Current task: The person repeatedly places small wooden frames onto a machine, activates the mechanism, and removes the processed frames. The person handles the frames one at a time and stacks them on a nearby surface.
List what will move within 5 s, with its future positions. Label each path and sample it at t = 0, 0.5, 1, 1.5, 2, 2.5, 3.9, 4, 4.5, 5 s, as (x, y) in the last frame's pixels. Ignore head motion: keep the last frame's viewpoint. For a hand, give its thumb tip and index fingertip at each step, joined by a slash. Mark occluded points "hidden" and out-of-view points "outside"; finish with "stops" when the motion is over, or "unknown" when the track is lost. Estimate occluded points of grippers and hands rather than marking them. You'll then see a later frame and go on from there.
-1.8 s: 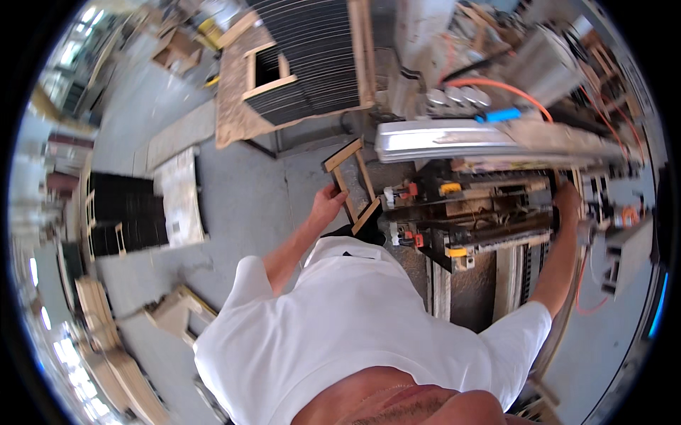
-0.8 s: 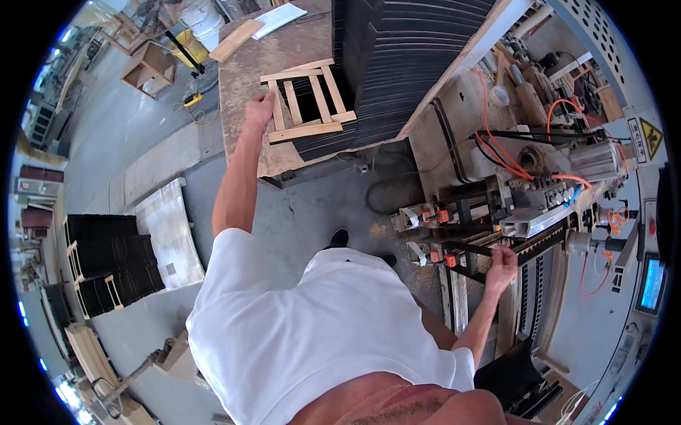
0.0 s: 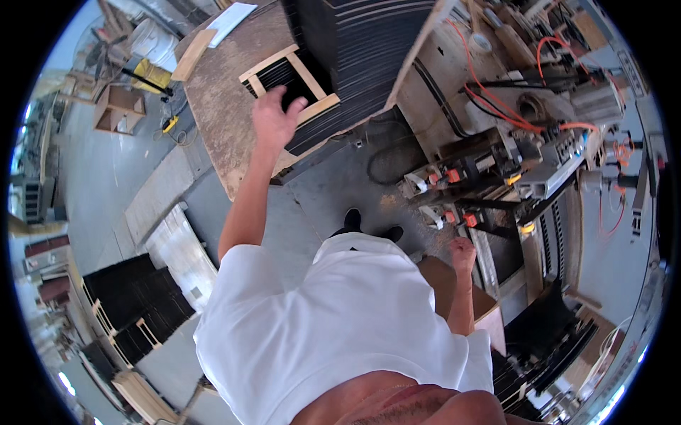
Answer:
small wooden frame: hidden hidden (568, 138) (568, 138) (566, 141) (557, 179) (447, 197) (444, 196) (452, 196) (444, 202)
small wooden frame: hidden (504, 402) (504, 402) (510, 402) (563, 305) (568, 181) (575, 146) stops
left hand: (299, 103)/(280, 90) (317, 116)/(307, 97) (455, 215)/(458, 209) (552, 172)/(547, 169) (558, 144)/(552, 142) (541, 176)/(541, 174) (424, 203)/(424, 197) (421, 200)/(422, 194) (434, 201)/(434, 198) (429, 207)/(428, 202)
right hand: (453, 240)/(455, 238) (472, 266)/(474, 264) (513, 384)/(516, 387) (504, 399)/(506, 402) (544, 318)/(552, 317) (556, 193)/(561, 190) (568, 150)/(566, 145) (567, 150)/(566, 145) (565, 150)/(566, 144) (565, 143)/(567, 139)

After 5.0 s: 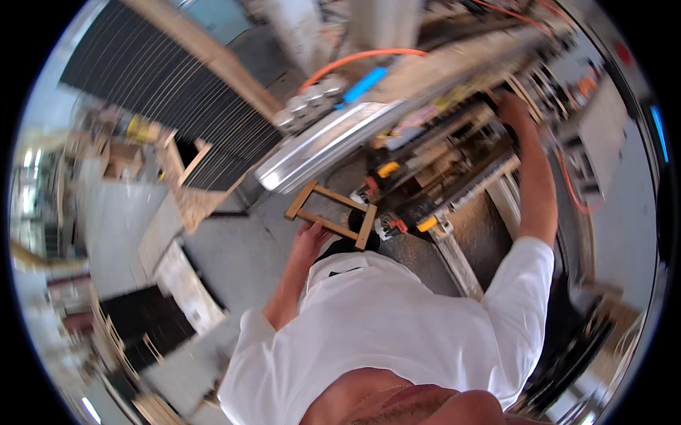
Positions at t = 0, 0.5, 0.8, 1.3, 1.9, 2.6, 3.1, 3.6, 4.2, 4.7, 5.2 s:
small wooden frame: (332, 215) (282, 209) (208, 195) (192, 145) (181, 152) stops
small wooden frame: (515, 102) (510, 104) (516, 105) (511, 118) (511, 118) (511, 118) (511, 118) (504, 97) (488, 128) (469, 166) (427, 182)
small wooden frame: outside outside outside outside outside outside (462, 420) (462, 385) (503, 321) (476, 164) (488, 147)
left hand: (317, 222)/(322, 217) (270, 224)/(272, 216) (191, 213)/(195, 208) (172, 154)/(174, 152) (240, 194)/(242, 188) (364, 259)/(367, 255) (432, 162)/(436, 158) (493, 99)/(484, 109) (468, 115)/(467, 123) (441, 158)/(447, 161) (411, 183)/(419, 177)
right hand: (502, 109)/(504, 103) (502, 115)/(505, 106) (504, 103)/(510, 97) (452, 165)/(455, 162) (400, 246)/(406, 245) outside (447, 417)/(454, 421) (435, 385)/(438, 389) (476, 329)/(481, 332) (463, 186)/(470, 184) (475, 161)/(481, 156)

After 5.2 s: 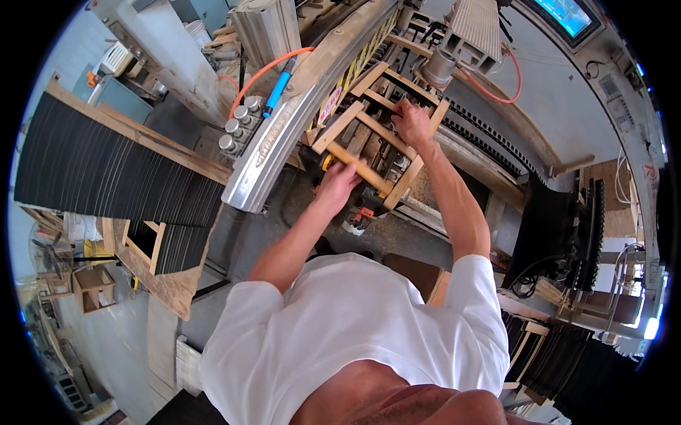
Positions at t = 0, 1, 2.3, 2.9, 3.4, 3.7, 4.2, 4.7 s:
small wooden frame: (364, 152) (307, 209) (278, 250) (150, 273) (148, 231) (138, 243) stops
small wooden frame: (400, 101) (404, 57) (399, 54) (404, 60) stops
left hand: (352, 165)/(357, 157) (291, 231)/(295, 224) (277, 259)/(276, 256) (143, 295)/(145, 287) (137, 245)/(136, 245) (163, 239)/(150, 234) (170, 239)/(158, 235) (318, 219)/(319, 208)
right hand: (395, 118)/(398, 111) (401, 71)/(398, 68) (401, 65)/(398, 58) (393, 50)/(397, 46) (359, 176)/(362, 171) (354, 208)/(357, 206) (418, 260)/(422, 257) (505, 357)/(510, 355)

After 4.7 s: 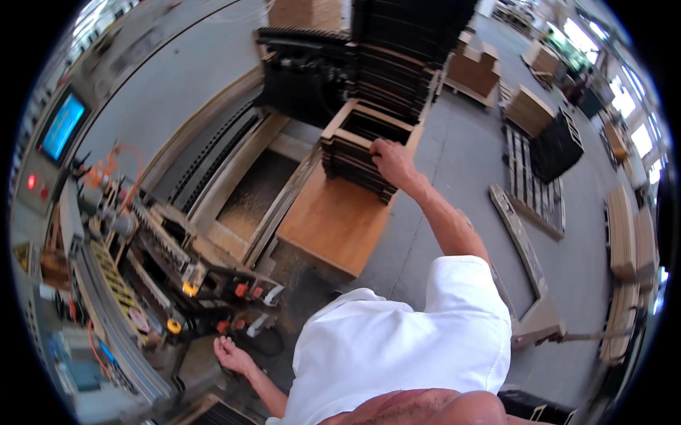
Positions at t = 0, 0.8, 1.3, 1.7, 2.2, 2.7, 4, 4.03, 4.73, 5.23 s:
small wooden frame: (116, 246) (116, 246) (123, 252) (120, 242) (140, 252) (143, 271) (227, 377) (228, 377) (242, 360) (246, 377)
small wooden frame: (369, 133) (327, 144) (248, 192) (230, 195) (164, 214) (137, 267) (116, 242) stops
left hand: (223, 342)/(217, 339) (147, 272)/(146, 269) (121, 253)/(126, 247) (123, 245)/(130, 247) (148, 261)/(151, 258) (157, 279)/(156, 273) (251, 385)/(248, 382) (251, 385)/(249, 382) (256, 362)/(257, 360) (259, 376)/(260, 376)
right hand: (372, 157)/(371, 150) (327, 165)/(325, 154) (269, 220)/(264, 212) (243, 219)/(239, 212) (184, 227)/(178, 224) (155, 270)/(149, 267) (125, 244)/(124, 245) (125, 244)/(124, 245) (124, 252)/(124, 251) (126, 241)/(124, 241)

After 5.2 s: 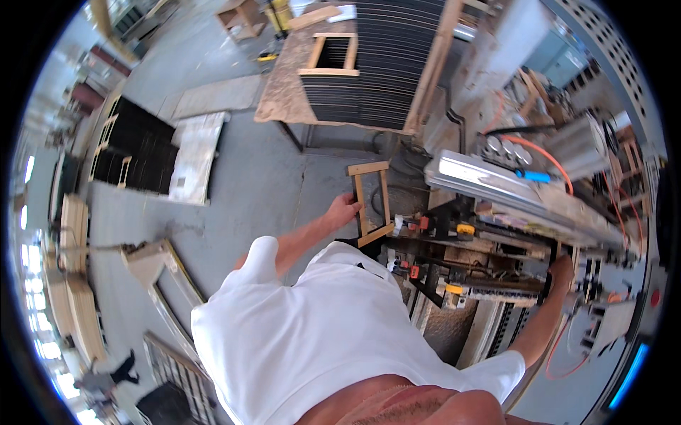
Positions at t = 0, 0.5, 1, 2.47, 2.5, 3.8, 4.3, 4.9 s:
small wooden frame: (372, 203) (326, 119) (324, 51) (332, 52) stops
small wooden frame: (564, 263) (579, 274) hidden (546, 284) (546, 284) (537, 274) (521, 270) (444, 251)
small wooden frame: outside outside outside outside outside (499, 356) (527, 273) (543, 265)
left hand: (362, 205)/(363, 202) (306, 126)/(312, 122) (303, 47)/(307, 46) (391, 217)/(399, 213) (396, 224)/(404, 221) (524, 266)/(521, 266) (501, 260)/(504, 263) (409, 233)/(419, 234)
right hand: (556, 267)/(559, 264) (564, 280)/(570, 275) (530, 262)/(534, 263) outside outside (463, 363)/(468, 367) (500, 285)/(509, 286) (525, 275)/(531, 272)

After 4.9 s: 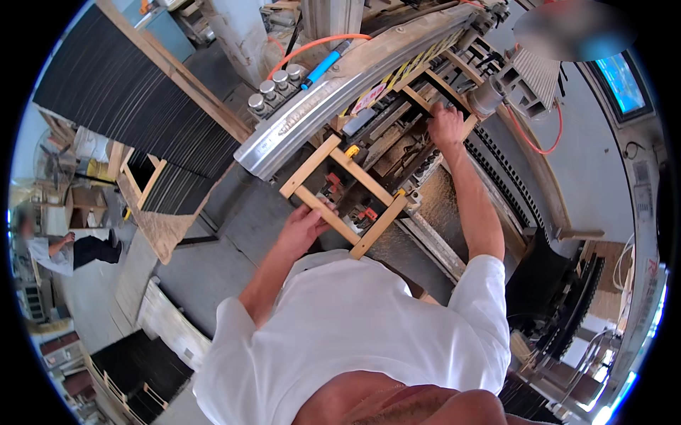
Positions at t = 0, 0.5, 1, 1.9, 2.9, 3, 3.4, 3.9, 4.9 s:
small wooden frame: (344, 195) (283, 203) (295, 205) (293, 219) (134, 226) (128, 213) (139, 169) (123, 180) (139, 199)
small wooden frame: (436, 98) (454, 78) (457, 77) (449, 74) (456, 71) stops
left hand: (318, 211)/(326, 200) (268, 218)/(273, 212) (279, 222)/(283, 217) (294, 221)/(294, 216) (128, 237)/(129, 230) (119, 225)/(121, 219) (133, 173)/(135, 173) (167, 176)/(158, 168) (298, 216)/(299, 205)
right hand: (435, 119)/(436, 112) (448, 95)/(447, 91) (453, 87)/(451, 86) (450, 82)/(449, 79) (440, 62)/(446, 58) (433, 72)/(436, 69) (368, 182)/(369, 179) (354, 233)/(356, 231) (482, 379)/(491, 381)

